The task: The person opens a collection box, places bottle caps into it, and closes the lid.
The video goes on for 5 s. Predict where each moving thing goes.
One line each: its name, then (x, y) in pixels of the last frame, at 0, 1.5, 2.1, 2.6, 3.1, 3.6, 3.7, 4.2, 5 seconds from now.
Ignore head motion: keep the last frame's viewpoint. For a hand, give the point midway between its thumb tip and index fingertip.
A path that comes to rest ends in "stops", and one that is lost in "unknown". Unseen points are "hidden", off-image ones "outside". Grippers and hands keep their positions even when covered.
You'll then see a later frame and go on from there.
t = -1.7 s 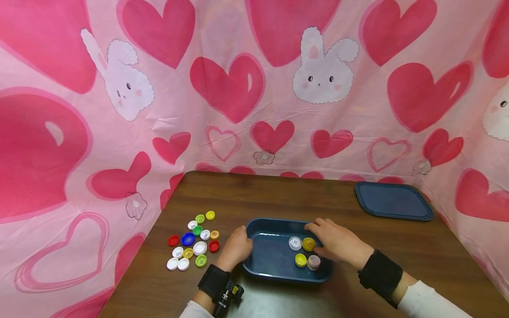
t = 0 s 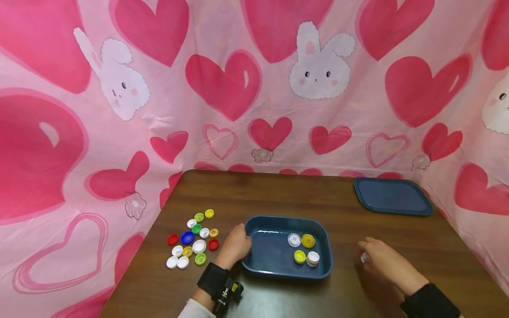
white bottle cap: (365, 258) hidden hidden (313, 268) stops
right hand: (360, 264) (292, 267) (294, 267) (301, 244) (316, 232) (319, 235) (319, 236) (322, 240) (322, 240)

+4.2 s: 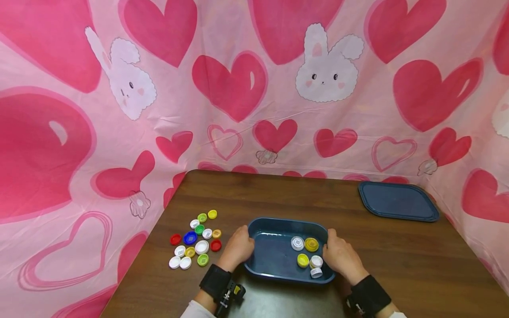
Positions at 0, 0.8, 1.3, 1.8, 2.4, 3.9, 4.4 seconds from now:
red bottle cap: (176, 239) (176, 239) (176, 239) (176, 239) (176, 239) (181, 229) (218, 220)
left hand: (246, 235) (246, 236) (248, 229) (204, 222) (178, 236) (177, 236) (214, 227)

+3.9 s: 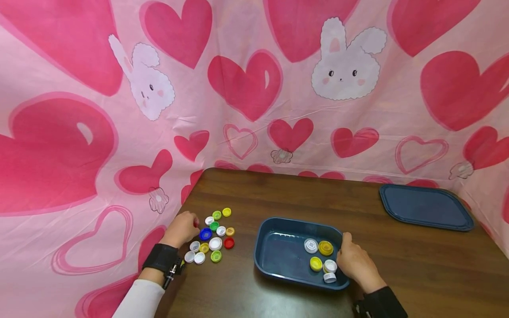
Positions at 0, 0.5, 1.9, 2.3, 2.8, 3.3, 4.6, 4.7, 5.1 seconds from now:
red bottle cap: (196, 225) (231, 218) hidden hidden hidden hidden (273, 238) stops
left hand: (193, 231) (227, 225) (275, 244) (275, 243) (276, 242) (278, 242) (233, 209) (232, 211) (230, 215)

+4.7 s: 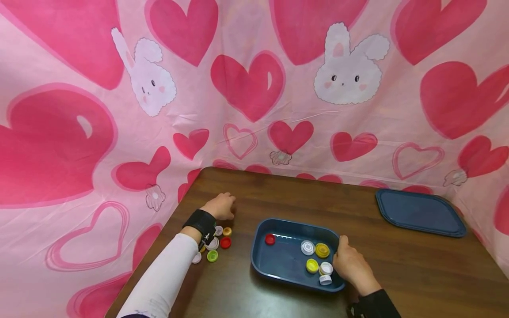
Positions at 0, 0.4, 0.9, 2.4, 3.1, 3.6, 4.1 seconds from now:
left hand: (229, 211) (228, 215) (225, 216) (282, 248) (282, 247) (281, 247) (268, 229)

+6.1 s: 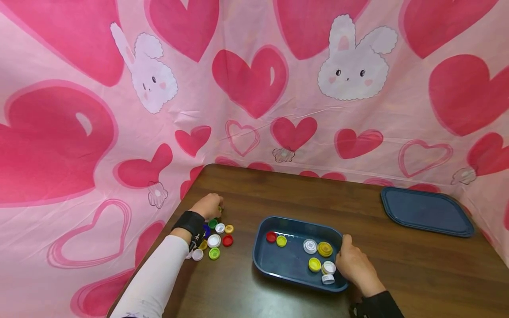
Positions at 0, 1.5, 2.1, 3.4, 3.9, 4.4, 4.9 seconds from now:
light green bottle cap: (220, 209) (291, 229) (295, 240) stops
left hand: (217, 214) (290, 238) (295, 248) (289, 243) (258, 214) (223, 214) (206, 218)

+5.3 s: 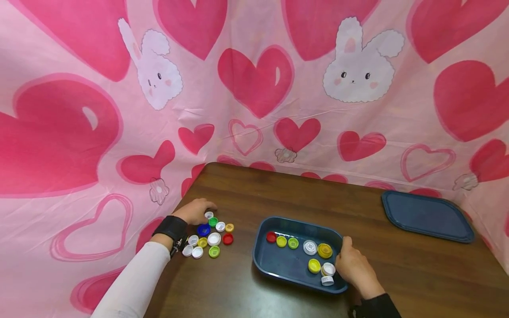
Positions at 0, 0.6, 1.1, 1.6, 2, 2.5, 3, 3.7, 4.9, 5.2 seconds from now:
small white bottle cap: (208, 215) (209, 209) (239, 205) (270, 222) (273, 233) (272, 247) stops
left hand: (208, 218) (207, 216) (238, 211) (269, 231) (273, 241) (273, 253) (272, 254) (265, 232) (213, 227) (213, 229)

